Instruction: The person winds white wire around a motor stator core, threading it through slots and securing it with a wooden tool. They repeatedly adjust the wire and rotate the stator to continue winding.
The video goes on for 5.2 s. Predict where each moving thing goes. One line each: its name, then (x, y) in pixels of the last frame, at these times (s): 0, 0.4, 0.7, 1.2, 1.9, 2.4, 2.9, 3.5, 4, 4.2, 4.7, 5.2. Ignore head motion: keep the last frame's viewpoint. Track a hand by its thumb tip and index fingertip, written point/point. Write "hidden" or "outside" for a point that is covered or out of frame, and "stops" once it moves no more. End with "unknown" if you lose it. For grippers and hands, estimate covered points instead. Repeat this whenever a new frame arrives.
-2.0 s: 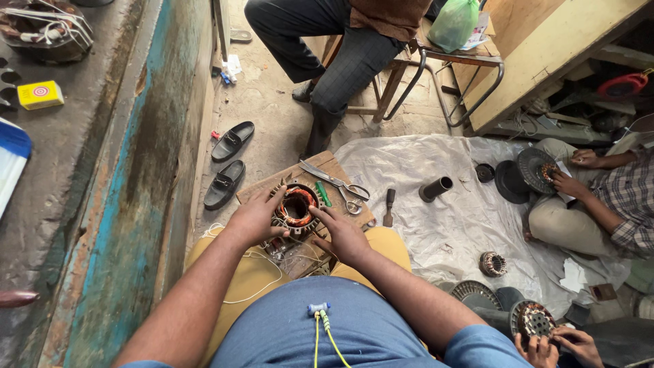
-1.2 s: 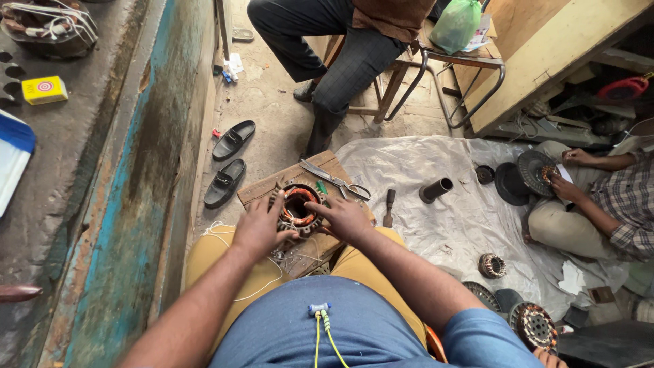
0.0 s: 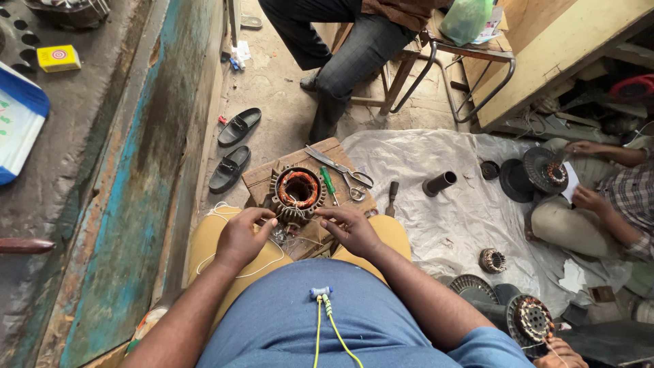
long white binding thread: (274, 242) (248, 227) (247, 229) stops
left hand: (275, 221)/(271, 214) (296, 253)/(293, 250) (320, 284)/(325, 269) (326, 283)/(315, 267) (329, 289)/(317, 267) (324, 291)/(303, 273) (327, 290)/(304, 278) (327, 290)/(318, 274) (330, 289)/(328, 263) (326, 287)/(314, 270) (328, 287)/(303, 281) (323, 290)/(295, 285)
right hand: (320, 223)/(315, 211) (325, 225)/(320, 214) (331, 234)/(327, 220) (360, 233)/(358, 216) (405, 203)/(422, 177) (393, 213)/(398, 191) (384, 217)/(384, 198) (374, 224)/(371, 208) (373, 225)/(368, 212) (370, 227)/(365, 214) (366, 226)/(362, 212) (488, 147)/(472, 130)

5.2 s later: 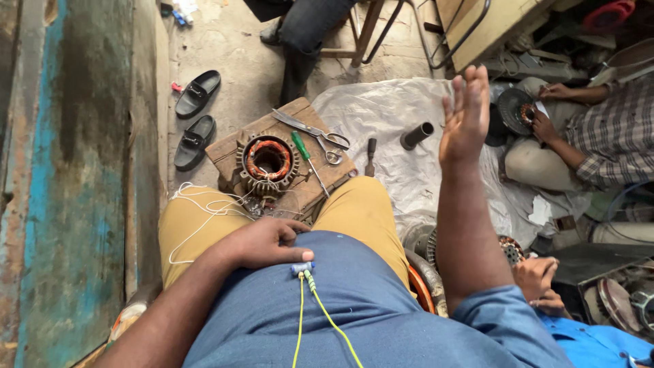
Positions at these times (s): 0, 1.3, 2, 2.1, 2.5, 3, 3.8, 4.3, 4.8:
motor stator with copper windings: (268, 164) (268, 164) (267, 158) (269, 160) (271, 159) (268, 160) (260, 162) (258, 159) (272, 148)
long white binding thread: (215, 208) (215, 208) (215, 208) (210, 203) (254, 221) (234, 216) (209, 222) (238, 231) (263, 189)
left hand: (306, 260)/(277, 257) (321, 255)/(300, 247) (271, 176)/(268, 172) (270, 176)/(269, 173) (266, 174)/(265, 174) (252, 150)/(259, 161) (198, 188)/(206, 168) (225, 251)/(242, 226) (232, 259)/(260, 217)
right hand: (471, 91)/(454, 74) (335, 158)/(347, 115) (285, 193)/(276, 177) (285, 193)/(280, 184) (286, 190)/(280, 182) (286, 188)/(281, 181) (274, 198)/(277, 185) (272, 194)/(273, 181) (279, 180)/(274, 170)

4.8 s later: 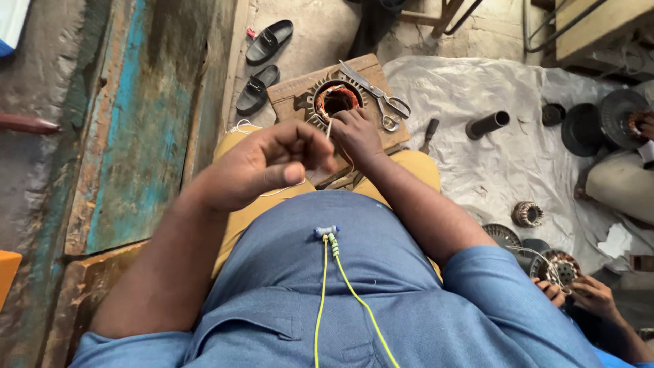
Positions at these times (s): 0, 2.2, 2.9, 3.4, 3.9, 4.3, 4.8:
motor stator with copper windings: (336, 104) (343, 116) (351, 122) stops
long white binding thread: (328, 131) hidden (328, 144) (321, 153) (321, 158) stops
right hand: (336, 138)/(334, 127) (392, 182)/(390, 173) (359, 153)/(355, 141) (357, 153)/(353, 145) (356, 152)/(353, 146) (362, 132)/(354, 147) (354, 134)/(353, 150)

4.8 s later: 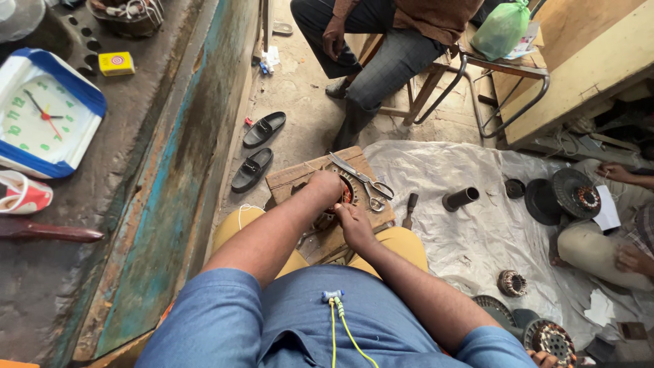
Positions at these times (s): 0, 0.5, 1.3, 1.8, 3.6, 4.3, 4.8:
long white binding thread: (309, 235) (309, 233) (312, 231) (308, 225) (283, 221) (244, 240) (242, 240)
left hand: (332, 199)/(333, 193) (333, 197)/(334, 197) (329, 196)/(328, 194) (325, 198)/(327, 191) outside (339, 222)/(341, 217) (334, 207)/(334, 203)
right hand: (337, 206)/(336, 220) (339, 209)/(333, 218) (348, 213)/(349, 227) (349, 217)/(353, 234) (348, 237)/(339, 227) (356, 215)/(351, 221) (350, 221)/(341, 208)

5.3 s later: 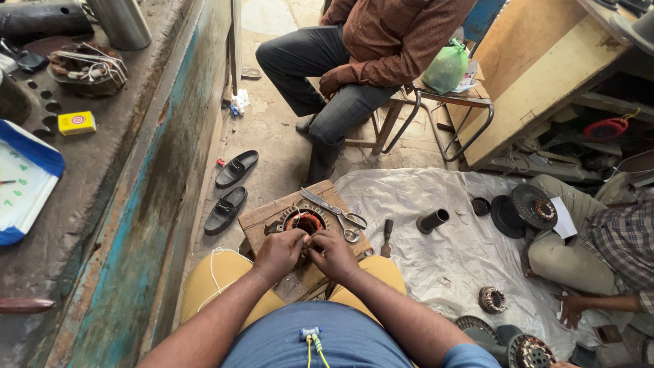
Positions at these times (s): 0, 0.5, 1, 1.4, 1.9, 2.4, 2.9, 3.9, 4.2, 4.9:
long white binding thread: (219, 288) (216, 289) (216, 285) (246, 267) (215, 273) (255, 267) (216, 289) (257, 278) (261, 276) (211, 270)
left hand: (307, 237)/(305, 239) (306, 233)/(305, 235) (306, 228)/(307, 233) (281, 258)/(295, 234) (304, 267)/(292, 244) (287, 262)/(289, 239) (300, 266)/(287, 247) (280, 237)/(282, 221) (282, 239)/(285, 234) (301, 233)/(303, 234)
right hand: (309, 251)/(310, 244) (310, 249)/(313, 247) (310, 247)/(313, 246) (311, 247)/(316, 244) (317, 236)/(319, 232) (329, 234)/(331, 237) (322, 220)/(324, 223) (331, 229)/(328, 228) (331, 232)/(329, 230) (335, 233)/(332, 233)

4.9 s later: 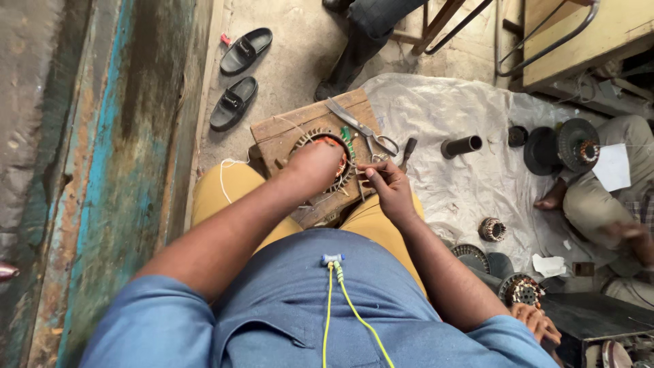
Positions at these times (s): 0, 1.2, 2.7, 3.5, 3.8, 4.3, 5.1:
long white binding thread: (227, 191) (311, 205) (225, 194) (225, 203) (225, 202) (222, 201) (290, 209)
left hand: (330, 165)/(332, 167) (341, 163)/(330, 161) (327, 154)/(324, 157) (328, 161)/(327, 160) (322, 160)/(322, 159) (328, 164)/(325, 164) (316, 167)/(316, 171)
right hand: (370, 171)/(365, 171) (359, 154)/(353, 155) (357, 151)/(348, 151) (355, 153)/(348, 157) (354, 153)/(348, 158) (351, 158)/(347, 162) (352, 160)/(346, 165)

